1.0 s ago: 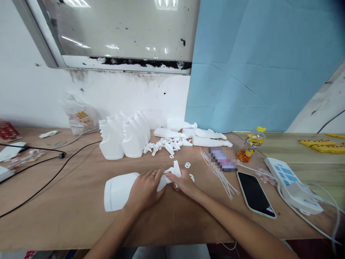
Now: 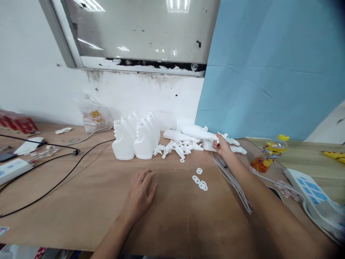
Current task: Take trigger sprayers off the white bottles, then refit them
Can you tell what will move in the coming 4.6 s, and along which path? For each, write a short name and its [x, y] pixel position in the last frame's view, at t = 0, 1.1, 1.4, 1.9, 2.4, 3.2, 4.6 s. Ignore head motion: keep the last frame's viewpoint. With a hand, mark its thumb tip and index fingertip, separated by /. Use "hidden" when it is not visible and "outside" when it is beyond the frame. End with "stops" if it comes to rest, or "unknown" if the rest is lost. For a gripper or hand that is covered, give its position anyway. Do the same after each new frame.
white plastic bottle: [194, 132] [206, 136] stops
white trigger sprayer: hidden [165, 180] [168, 188] [172, 193] [171, 192] [171, 194] [176, 194]
white ring washer: [182, 160] [182, 160] [181, 164] [179, 173] [170, 189] hidden hidden
left hand: [146, 184]/[148, 174] [153, 186]/[149, 172] [157, 193]/[157, 185] [161, 198]/[162, 189] [161, 198]/[160, 184] [161, 200]/[162, 200] [162, 202]/[168, 187]
right hand: [209, 132]/[211, 136] [164, 186]/[162, 180] [173, 167]/[169, 164] [170, 172]/[169, 173] [167, 197]/[160, 189] [166, 200]/[163, 201] [171, 177]/[169, 175]

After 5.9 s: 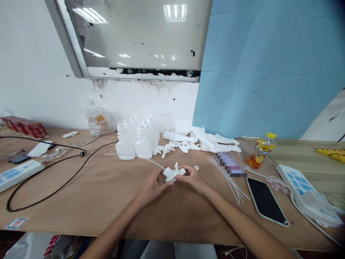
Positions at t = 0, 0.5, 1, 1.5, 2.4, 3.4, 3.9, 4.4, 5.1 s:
white plastic bottle: [144, 145] [145, 142] [139, 153] [138, 173] [144, 185] [144, 185] [145, 185] [145, 186] [143, 188]
white trigger sprayer: [174, 173] [211, 149] [209, 150] [215, 151] [181, 171] [183, 174] stops
thin white dip tube: [155, 163] [191, 146] [187, 148] [188, 155] hidden hidden hidden hidden hidden
left hand: [160, 178]/[156, 167] [143, 142]/[131, 132] [140, 158]/[137, 144] [142, 175]/[150, 161] [148, 190]/[161, 177] [149, 192]/[161, 178] [149, 192]/[161, 178] [150, 193]/[162, 181] [160, 188]/[164, 171]
right hand: [168, 176]/[170, 171] [203, 148]/[204, 149] [203, 148]/[204, 148] [208, 148]/[208, 146] [168, 176]/[171, 168] [168, 183]/[169, 172] [169, 185]/[170, 177] [167, 180]/[175, 186] [165, 177]/[169, 187]

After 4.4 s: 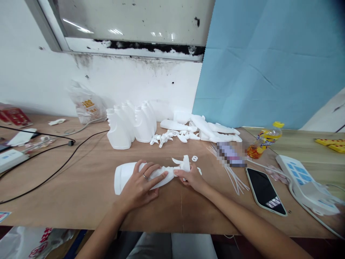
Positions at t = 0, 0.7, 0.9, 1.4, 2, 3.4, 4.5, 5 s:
white plastic bottle: [141, 178] [139, 180] [138, 180] [184, 120] [171, 140] stops
white trigger sprayer: [183, 165] [182, 166] [182, 166] [210, 125] [190, 161] stops
white trigger sprayer: hidden hidden hidden hidden [188, 134] [163, 176] stops
white ring washer: [195, 158] [195, 158] [195, 158] [195, 158] [195, 158] [195, 158] [164, 172] hidden
left hand: [146, 185]/[159, 173] [157, 179]/[162, 162] [156, 180]/[161, 163] [141, 171]/[140, 154] [144, 177]/[148, 168] [150, 183]/[150, 180] [153, 185]/[156, 177] [153, 183]/[155, 178]
right hand: [165, 171]/[173, 178] [163, 168]/[167, 178] [163, 170]/[167, 178] [195, 123]/[194, 130] [180, 126]/[181, 129] [189, 158]/[185, 157] [157, 183]/[156, 178] [157, 180]/[156, 179]

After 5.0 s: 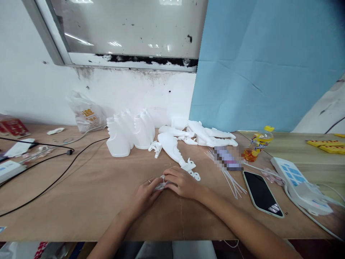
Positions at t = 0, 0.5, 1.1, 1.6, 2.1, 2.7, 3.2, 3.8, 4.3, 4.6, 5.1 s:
white plastic bottle: [118, 141] [118, 141] [118, 141] [118, 141] [118, 141] [118, 141] [118, 141] [125, 142] [126, 152] [127, 152] [148, 172]
white trigger sprayer: [162, 184] [162, 186] [163, 185] [164, 185] [164, 185] [161, 186] [172, 180] [206, 147] [206, 146] [206, 146] [187, 161]
thin white dip tube: hidden [212, 157] [201, 142] [178, 150] [166, 164] [161, 164] [160, 159] [187, 144] [184, 148] [185, 149] hidden
left hand: [152, 190]/[155, 185] [150, 191]/[155, 181] [150, 192]/[155, 180] [152, 192]/[156, 181] [151, 192]/[155, 180] [151, 193]/[155, 180] [148, 171]/[147, 159] [121, 153]/[113, 136] [116, 161]/[116, 144] [115, 161]/[116, 145] [135, 183]/[145, 166]
right hand: [156, 186]/[155, 185] [209, 159]/[208, 158] [196, 147]/[193, 138] [159, 169]/[158, 174] [156, 178]/[155, 182] [154, 179]/[157, 183] [168, 178]/[160, 175] [199, 147]/[196, 145] [198, 148]/[194, 145] [197, 148]/[194, 145] [175, 164]/[174, 158]

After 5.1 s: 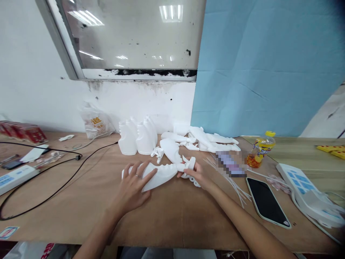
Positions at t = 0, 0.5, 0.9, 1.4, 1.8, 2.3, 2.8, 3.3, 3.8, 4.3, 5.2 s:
white plastic bottle: [150, 177] [153, 181] [152, 182] [153, 183] [153, 182] [134, 190] [131, 192] [160, 172] [167, 134] [172, 140] [172, 140]
white trigger sprayer: [188, 166] [185, 166] [184, 167] [185, 167] [185, 168] [174, 180] [171, 187] [194, 148] [191, 137] [188, 137] [193, 161]
left hand: [137, 187]/[147, 171] [141, 194]/[150, 175] [141, 194]/[150, 175] [141, 195]/[150, 175] [141, 195]/[150, 175] [156, 191]/[159, 172] [148, 191]/[152, 186] [145, 182]/[141, 183] [139, 184]/[132, 199] [142, 185]/[139, 190] [152, 160]/[149, 156]
right hand: [175, 169]/[175, 164] [171, 170]/[173, 163] [172, 169]/[175, 164] [172, 171]/[175, 164] [170, 175]/[171, 168] [158, 191]/[161, 184] [155, 201]/[158, 193] [184, 150]/[183, 153] [185, 130]/[187, 137] [184, 138]/[183, 138] [170, 171]/[169, 163]

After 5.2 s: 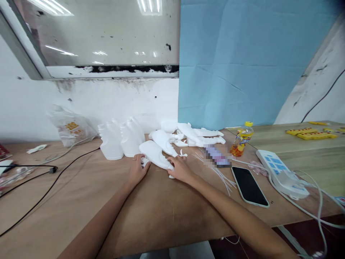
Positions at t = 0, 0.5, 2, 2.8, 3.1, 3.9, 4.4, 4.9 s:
white plastic bottle: [154, 154] [186, 121] [187, 123] [193, 119] [191, 120] [164, 128] [181, 128] [178, 134]
white trigger sprayer: [175, 171] [204, 133] [197, 145] [198, 144] [197, 145] [179, 129] hidden hidden
white plastic bottle: [162, 140] [162, 140] [161, 137] [156, 136] stops
white trigger sprayer: [182, 155] [182, 155] [179, 142] [176, 135] [176, 135] hidden hidden hidden
white trigger sprayer: hidden hidden hidden hidden hidden [172, 143] [169, 145] [153, 199]
left hand: [140, 162]/[137, 157] [146, 158]/[146, 157] [168, 146]/[166, 137] [172, 146]/[169, 141] [172, 147]/[166, 145] [166, 146]/[165, 142] [159, 146]/[164, 144] [147, 195]/[144, 190]
right hand: [159, 170]/[158, 162] [189, 132]/[189, 126] [184, 140]/[186, 133] [187, 138]/[191, 131] [186, 139]/[189, 132] [174, 128]/[166, 126] [172, 135]/[170, 137] [171, 151]/[168, 153]

